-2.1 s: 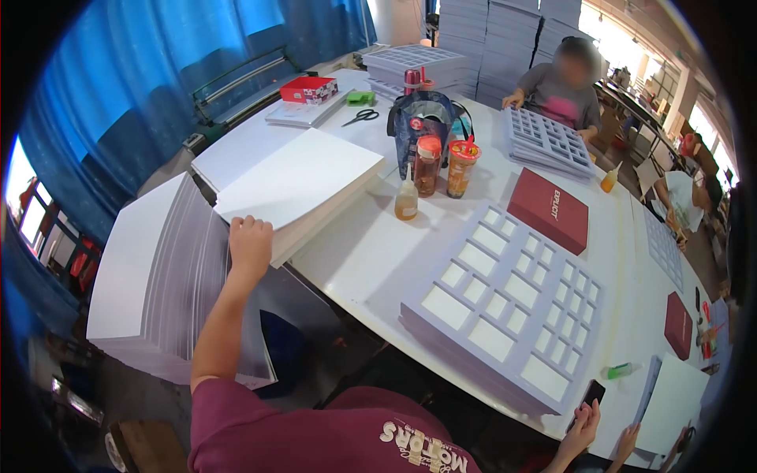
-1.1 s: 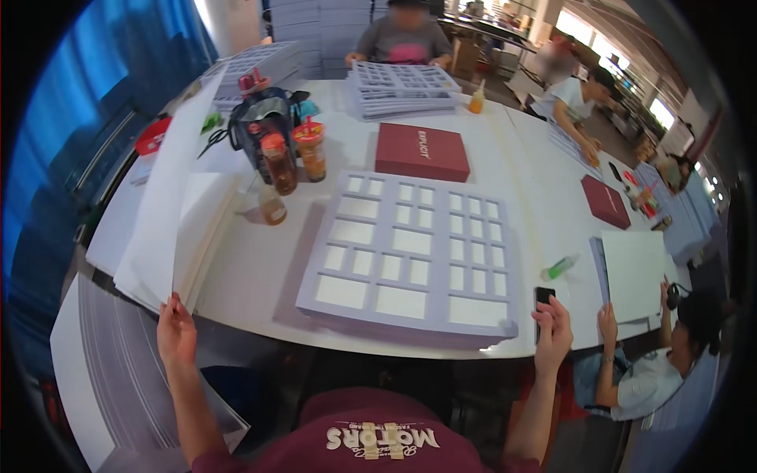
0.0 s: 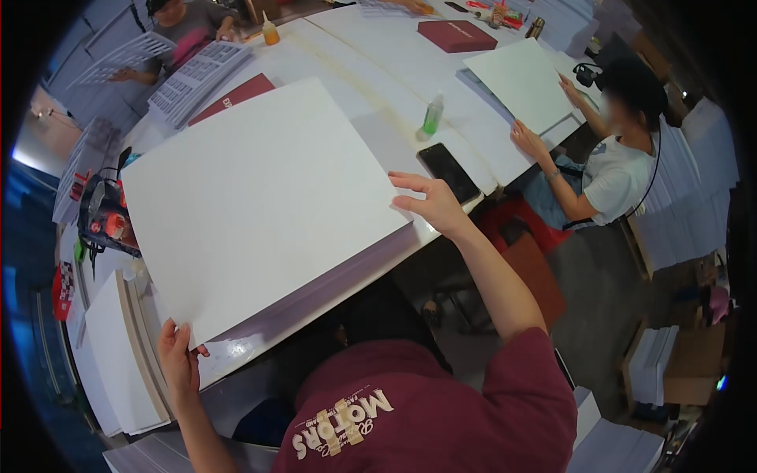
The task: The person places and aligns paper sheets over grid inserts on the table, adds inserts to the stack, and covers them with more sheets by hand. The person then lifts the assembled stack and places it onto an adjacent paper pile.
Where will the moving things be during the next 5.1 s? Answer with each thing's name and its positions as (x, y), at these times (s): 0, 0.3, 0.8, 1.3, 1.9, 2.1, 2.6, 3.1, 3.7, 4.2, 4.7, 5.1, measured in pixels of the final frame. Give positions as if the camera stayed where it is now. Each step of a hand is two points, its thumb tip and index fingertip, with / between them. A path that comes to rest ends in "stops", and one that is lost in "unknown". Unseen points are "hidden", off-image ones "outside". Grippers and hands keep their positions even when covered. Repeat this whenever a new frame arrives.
large white paper sheet: (260, 207) (261, 195) (261, 199) (259, 203) (242, 209) (245, 213) (243, 216) (235, 222) (229, 243) (231, 241) (237, 236) (225, 250)
left hand: (185, 323)/(186, 315) (184, 318)/(185, 310) (183, 319)/(183, 311) (184, 318)/(186, 311) (184, 319)/(187, 307) (186, 320)/(189, 308) (188, 320)/(190, 309) (191, 321)/(187, 306) (196, 325)/(182, 300) (200, 327)/(185, 304) (202, 325)/(186, 305) (190, 293)/(183, 281)
right hand: (397, 201)/(390, 180) (397, 204)/(391, 183) (397, 204)/(390, 185) (395, 205)/(388, 186) (373, 250)/(370, 210) (364, 272)/(352, 235) (367, 273)/(348, 239) (305, 318)/(275, 289) (303, 313)/(274, 291) stops

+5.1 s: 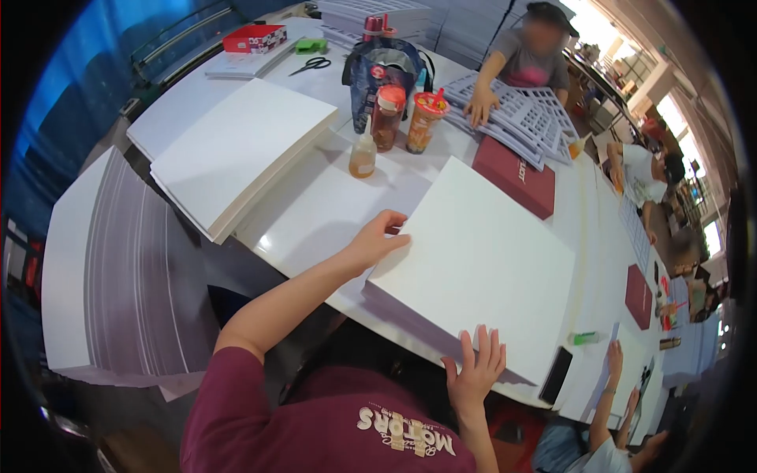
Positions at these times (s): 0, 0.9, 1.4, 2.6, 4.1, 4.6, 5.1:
large white paper sheet: (475, 270) (477, 265) (478, 277) (490, 276) (482, 271) stops
left hand: (405, 240)/(404, 221) (447, 178)/(443, 177) (459, 178)/(456, 157) (395, 227)/(390, 210) (316, 209)/(301, 189) stops
right hand: (446, 358)/(464, 335) (494, 264)/(506, 236) (534, 239)/(555, 231) (507, 283)/(520, 258) (543, 337)/(548, 332) stops

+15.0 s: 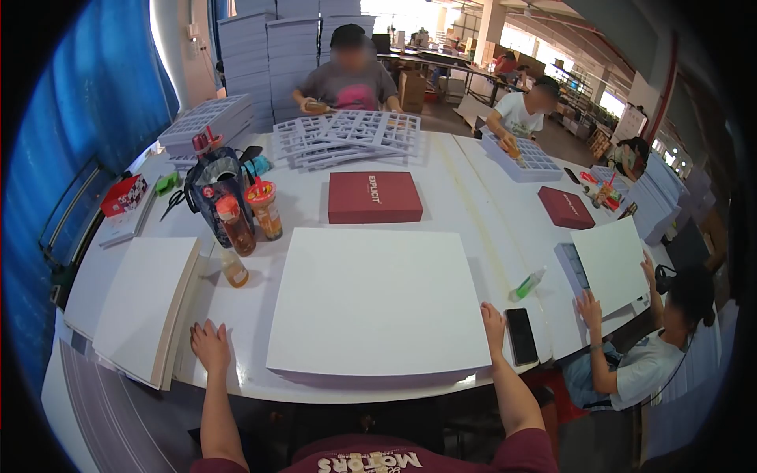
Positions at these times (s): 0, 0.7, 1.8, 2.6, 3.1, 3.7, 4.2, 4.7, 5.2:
lavender foam grid insert: (361, 128) (361, 128) (372, 187) (383, 186) (385, 161) (357, 309) (376, 303) (383, 305) (370, 301)
right hand: (478, 317)/(480, 309) (478, 316)/(480, 309) (441, 214)/(420, 204) (418, 212)/(408, 207) (428, 203)/(418, 193) (410, 379)/(394, 368) (473, 362)/(499, 325) (480, 370)/(491, 348) (488, 369)/(494, 351)

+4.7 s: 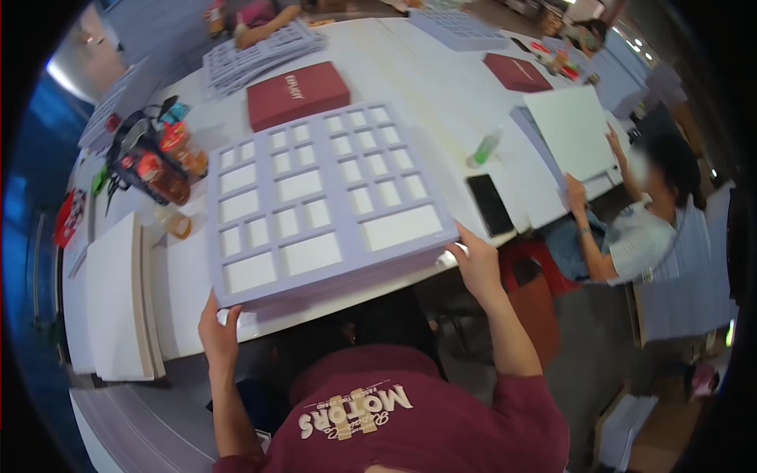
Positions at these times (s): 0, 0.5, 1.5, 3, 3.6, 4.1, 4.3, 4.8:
large white paper sheet: (116, 300) (116, 300) (116, 306) (292, 155) (310, 176) (313, 184) stops
left hand: (239, 307)/(219, 285) (228, 312)/(205, 294) (144, 373)/(144, 379) (193, 281)/(191, 261) (208, 261)/(208, 243) (209, 261)/(211, 248) stops
right hand: (448, 247)/(455, 220) (459, 245)/(460, 224) (486, 212)/(494, 189) (461, 187)/(453, 174) (457, 223)/(456, 203) stops

